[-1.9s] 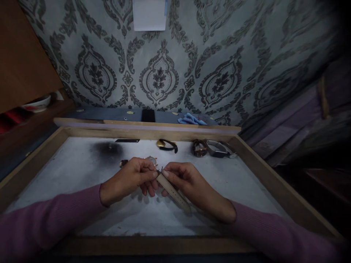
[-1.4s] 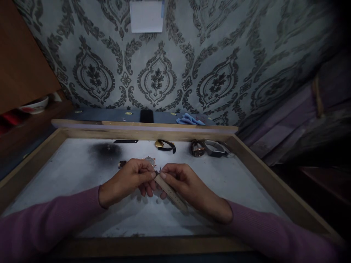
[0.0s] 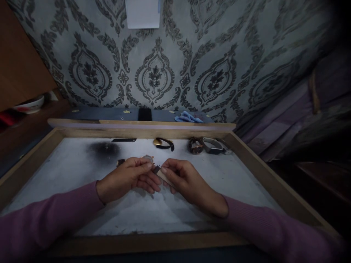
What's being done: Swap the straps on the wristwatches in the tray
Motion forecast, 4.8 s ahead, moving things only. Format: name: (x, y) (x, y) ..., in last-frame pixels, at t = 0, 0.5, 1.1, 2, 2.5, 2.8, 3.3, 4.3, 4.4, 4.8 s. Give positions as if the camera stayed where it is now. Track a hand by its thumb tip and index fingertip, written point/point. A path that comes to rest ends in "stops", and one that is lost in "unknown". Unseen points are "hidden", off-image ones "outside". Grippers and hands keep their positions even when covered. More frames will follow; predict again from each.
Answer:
beige leather watch strap piece: (164, 178) (163, 180) (166, 182) (169, 187) (169, 188) (169, 188) (169, 188) (162, 181) stops
left hand: (158, 164)/(155, 172) (159, 170)/(156, 174) (160, 172)/(153, 176) (159, 174)/(153, 177) (158, 174)/(153, 178) (158, 174)/(152, 178) (158, 175)/(153, 179) (160, 174)/(154, 176) stops

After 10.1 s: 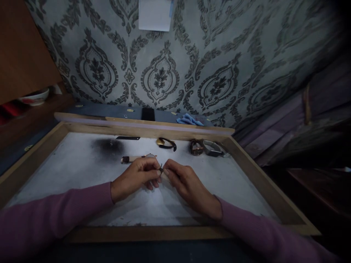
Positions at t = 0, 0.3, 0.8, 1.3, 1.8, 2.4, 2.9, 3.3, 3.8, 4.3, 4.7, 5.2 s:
beige leather watch strap piece: (165, 177) (166, 178) (167, 177) (171, 173) (171, 165) (173, 162) (172, 164) (171, 166) (171, 167) stops
round rose-gold watch with leather strap: (150, 156) (150, 156) (150, 156) (152, 159) (153, 159) (152, 150) (154, 163) (154, 163) (155, 166) stops
left hand: (164, 173)/(159, 176) (163, 175)/(158, 177) (159, 160)/(154, 166) (151, 162)/(148, 161) (155, 161)/(151, 158) (159, 155)/(153, 155) (163, 167)/(154, 169) (163, 171)/(155, 173) (159, 173)/(153, 175) (158, 175)/(153, 177) stops
right hand: (164, 171)/(167, 180) (162, 171)/(166, 181) (162, 168)/(167, 178) (167, 165)/(172, 173) (167, 157)/(172, 164) (169, 155)/(173, 161) (168, 157)/(171, 164) (168, 159)/(171, 167) (167, 161)/(171, 169) stops

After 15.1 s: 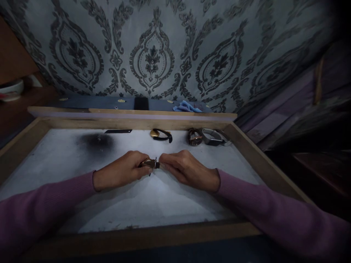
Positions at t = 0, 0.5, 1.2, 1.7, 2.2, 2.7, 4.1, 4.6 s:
round rose-gold watch with leather strap: (149, 164) (150, 166) (149, 166) (147, 167) (145, 167) (135, 167) (152, 160) (151, 156)
left hand: (151, 170)/(143, 174) (152, 171)/(148, 175) (155, 169)/(151, 174) (154, 174)/(145, 176) (152, 176)/(145, 175) (127, 172)/(129, 168) (152, 145)/(141, 147) (148, 141)/(149, 148)
right hand: (161, 164)/(166, 172) (161, 166)/(166, 173) (160, 166)/(163, 172) (159, 163)/(163, 171) (159, 165)/(161, 172) (159, 164)/(160, 172) (156, 155)/(161, 162) (155, 158)/(160, 163)

